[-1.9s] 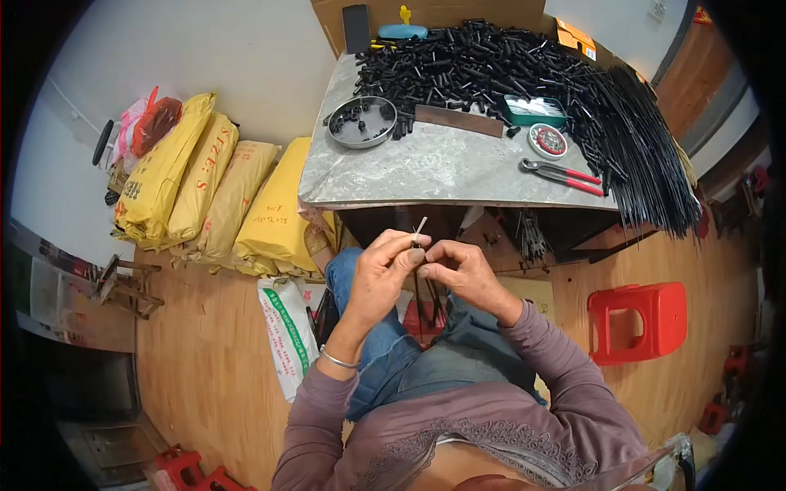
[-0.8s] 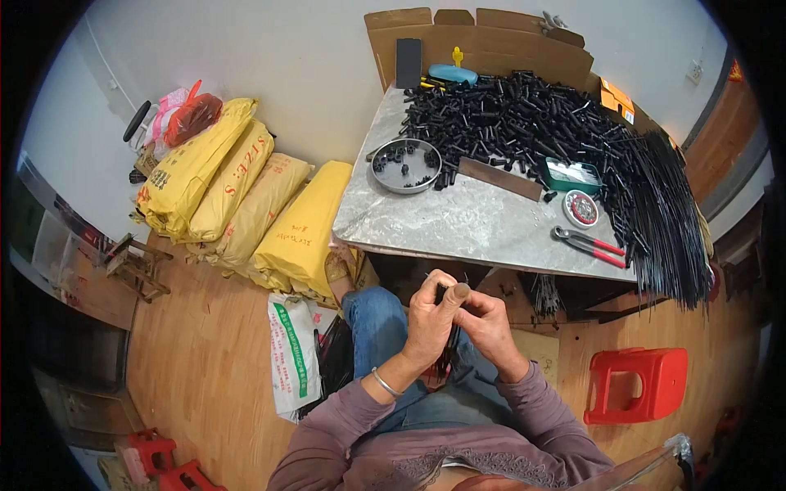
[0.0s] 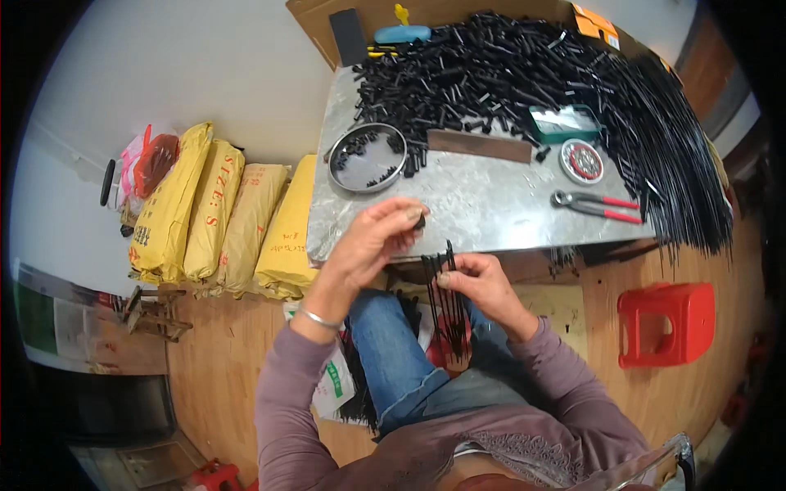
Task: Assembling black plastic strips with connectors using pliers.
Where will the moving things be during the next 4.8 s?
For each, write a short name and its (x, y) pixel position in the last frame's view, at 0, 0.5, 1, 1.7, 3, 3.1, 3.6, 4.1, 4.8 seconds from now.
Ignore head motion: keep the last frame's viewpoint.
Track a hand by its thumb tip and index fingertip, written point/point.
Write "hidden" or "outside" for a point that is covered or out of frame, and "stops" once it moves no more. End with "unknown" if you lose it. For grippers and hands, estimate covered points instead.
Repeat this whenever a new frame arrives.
wired bundle of black strips: (447, 298) (440, 338) (444, 335) (449, 338) (444, 341) (442, 348) (433, 348) (435, 362) (416, 369)
small black round connector: (419, 221) (410, 278) (420, 275) (423, 275) (412, 270) (411, 270) (400, 288) (404, 306) (381, 316)
left hand: (412, 214)/(421, 210) (400, 273)/(415, 266) (408, 267)/(410, 264) (428, 284)/(424, 262) (420, 275)/(410, 260) (421, 277)/(409, 262) (411, 298)/(408, 279) (428, 318)/(419, 307) (347, 309)/(394, 316)
right hand: (441, 278)/(438, 278) (429, 310)/(427, 310) (430, 307)/(430, 309) (431, 302)/(434, 302) (418, 296)/(430, 304) (418, 297)/(427, 303) (425, 305)/(425, 297) (424, 320)/(437, 331) (402, 315)/(406, 309)

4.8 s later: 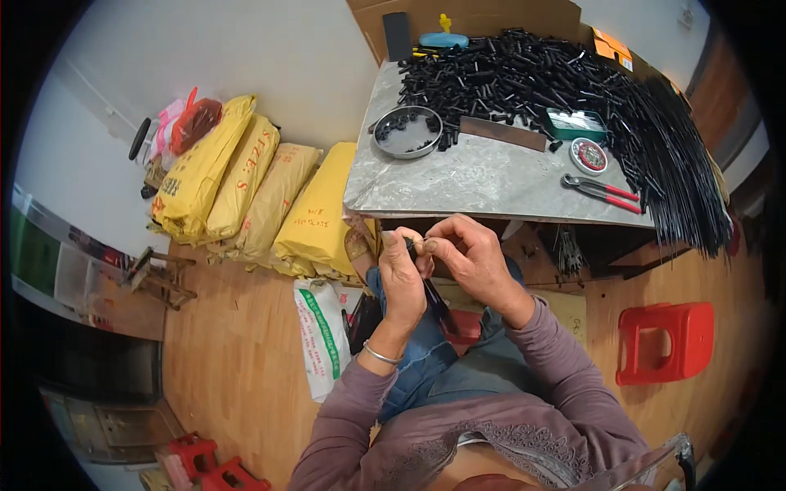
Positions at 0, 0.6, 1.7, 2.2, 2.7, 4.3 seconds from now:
red-handled pliers: (601, 191) (601, 191) (514, 262) (493, 255) (487, 258) (494, 320)
wired bundle of black strips: (436, 301) (434, 307) (460, 307) (440, 313) (443, 313) (444, 291)
small black round connector: (410, 245) (415, 265) (454, 253) hidden hidden hidden
left hand: (383, 232)/(421, 250) (392, 242)/(417, 274) (431, 224)/(472, 251) (413, 233)/(455, 255) (419, 232)/(454, 252) (422, 258)/(454, 276)
right hand: (430, 243)/(433, 241) (427, 260)/(429, 270) (546, 267)/(547, 254) (534, 251)/(534, 245) (528, 249)/(527, 240) (512, 336)/(517, 354)

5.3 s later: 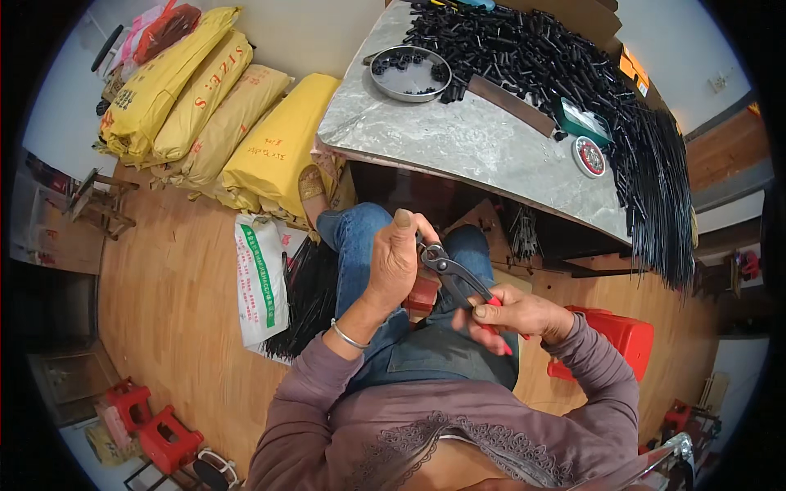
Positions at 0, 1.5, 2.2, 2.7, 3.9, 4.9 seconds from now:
red-handled pliers: (467, 290) (538, 180) (516, 206) (458, 215) (463, 215) (471, 232)
wired bundle of black strips: (418, 264) (425, 288) (411, 258) (423, 259) (427, 266) (421, 269)
left hand: (404, 213)/(433, 250) (397, 206)/(427, 241) (392, 203)/(429, 236) (398, 208)/(437, 215) (407, 210)/(438, 223) (387, 198)/(427, 239)
right hand: (476, 311)/(460, 328) (547, 185)/(547, 168) (531, 207)/(529, 194) (432, 230)/(425, 236) (433, 234)/(425, 239) (447, 266)/(433, 232)

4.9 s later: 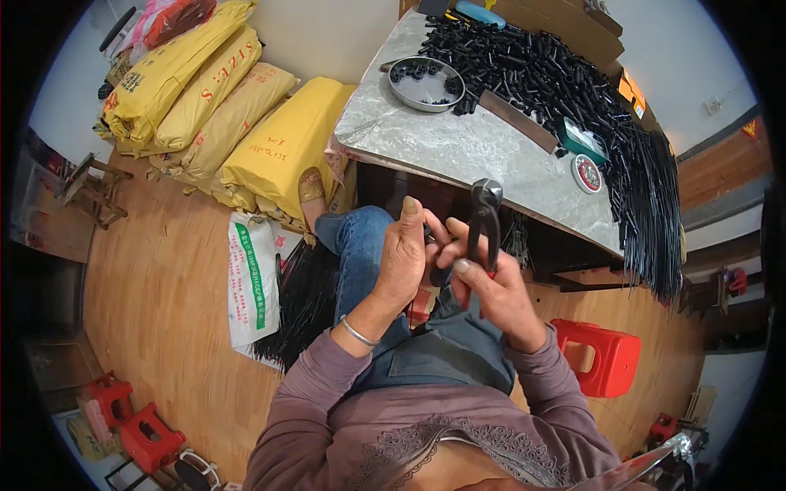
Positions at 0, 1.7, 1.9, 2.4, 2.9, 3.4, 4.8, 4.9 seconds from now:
red-handled pliers: (484, 236) (489, 296) (471, 302) (481, 292) (483, 304) (477, 284) (478, 279) (489, 285)
wired bundle of black strips: (434, 270) (444, 290) (446, 288) (445, 291) (441, 307) (444, 305) (433, 298) (431, 298)
left hand: (406, 200)/(438, 242) (442, 211)/(460, 257) (438, 210)/(458, 255) (431, 214)/(452, 260) (425, 218)/(453, 262) (428, 218)/(462, 261) (413, 203)/(445, 250) (410, 203)/(443, 251)
right hand: (461, 267)/(447, 235) (485, 321)/(468, 313) (458, 322)/(447, 312) (473, 311)/(461, 297) (472, 324)/(454, 322) (489, 308)/(484, 274) (481, 305)/(477, 285) (485, 309)/(482, 297)

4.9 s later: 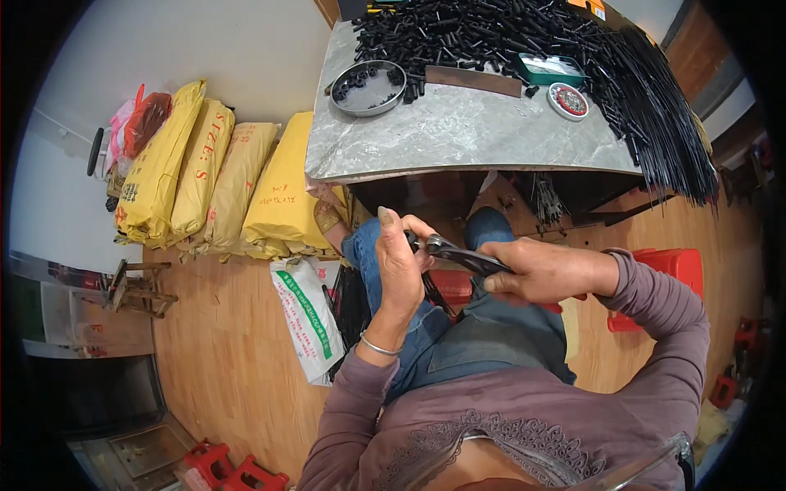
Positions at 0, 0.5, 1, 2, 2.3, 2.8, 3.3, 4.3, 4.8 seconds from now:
red-handled pliers: (481, 263) (480, 248) (513, 127) (539, 128) stops
wired bundle of black strips: (432, 292) (442, 292) (194, 268) hidden hidden hidden hidden hidden hidden
loose bunch of long black strips: hidden hidden hidden (650, 116) (675, 89) hidden outside outside (392, 16)
left hand: (377, 213)/(432, 242) (407, 203)/(449, 237) (79, 208)/(108, 178) (295, 231)/(292, 230) (306, 194)/(297, 196) (377, 154)/(383, 153) outside/(560, 16) outside outside/(422, 0)
right hand: (488, 287)/(486, 274) (490, 274)/(492, 260) (522, 137)/(532, 121) (632, 108)/(639, 112) (661, 82)/(660, 83) unknown

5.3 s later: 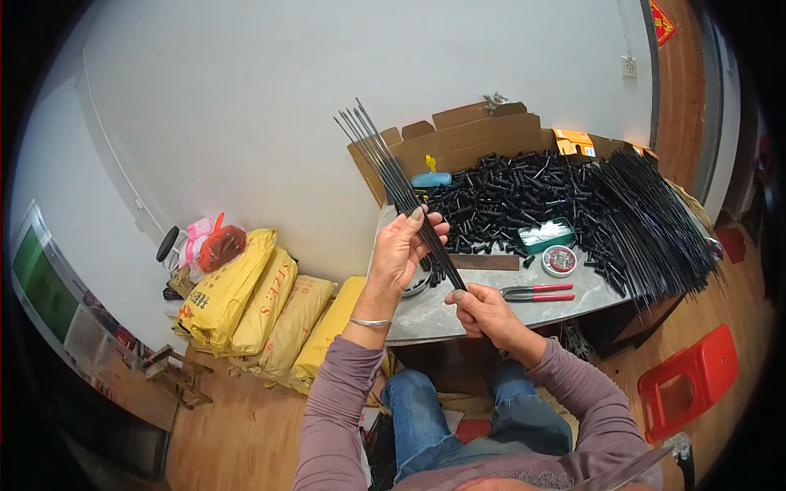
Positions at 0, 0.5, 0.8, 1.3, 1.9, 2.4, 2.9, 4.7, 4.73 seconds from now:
loose bunch of long black strips: (421, 223) (397, 253) (294, 292) (243, 439) (288, 393) (377, 317) (453, 247) stops
left hand: (416, 211)/(426, 210) (389, 222)/(392, 222) (297, 288)/(296, 271) (244, 433)/(244, 425) (293, 394)/(303, 388) (385, 327)/(399, 322) (458, 239)/(466, 232) (460, 252)/(470, 247) (463, 255)/(473, 249)
right hand: (457, 292)/(447, 304) (455, 303)/(441, 304) (427, 317)/(419, 315) (302, 393)/(312, 390) (323, 385)/(301, 363) (503, 278)/(497, 260) (587, 233)/(597, 232) (559, 285)/(559, 271) (548, 283)/(548, 264)

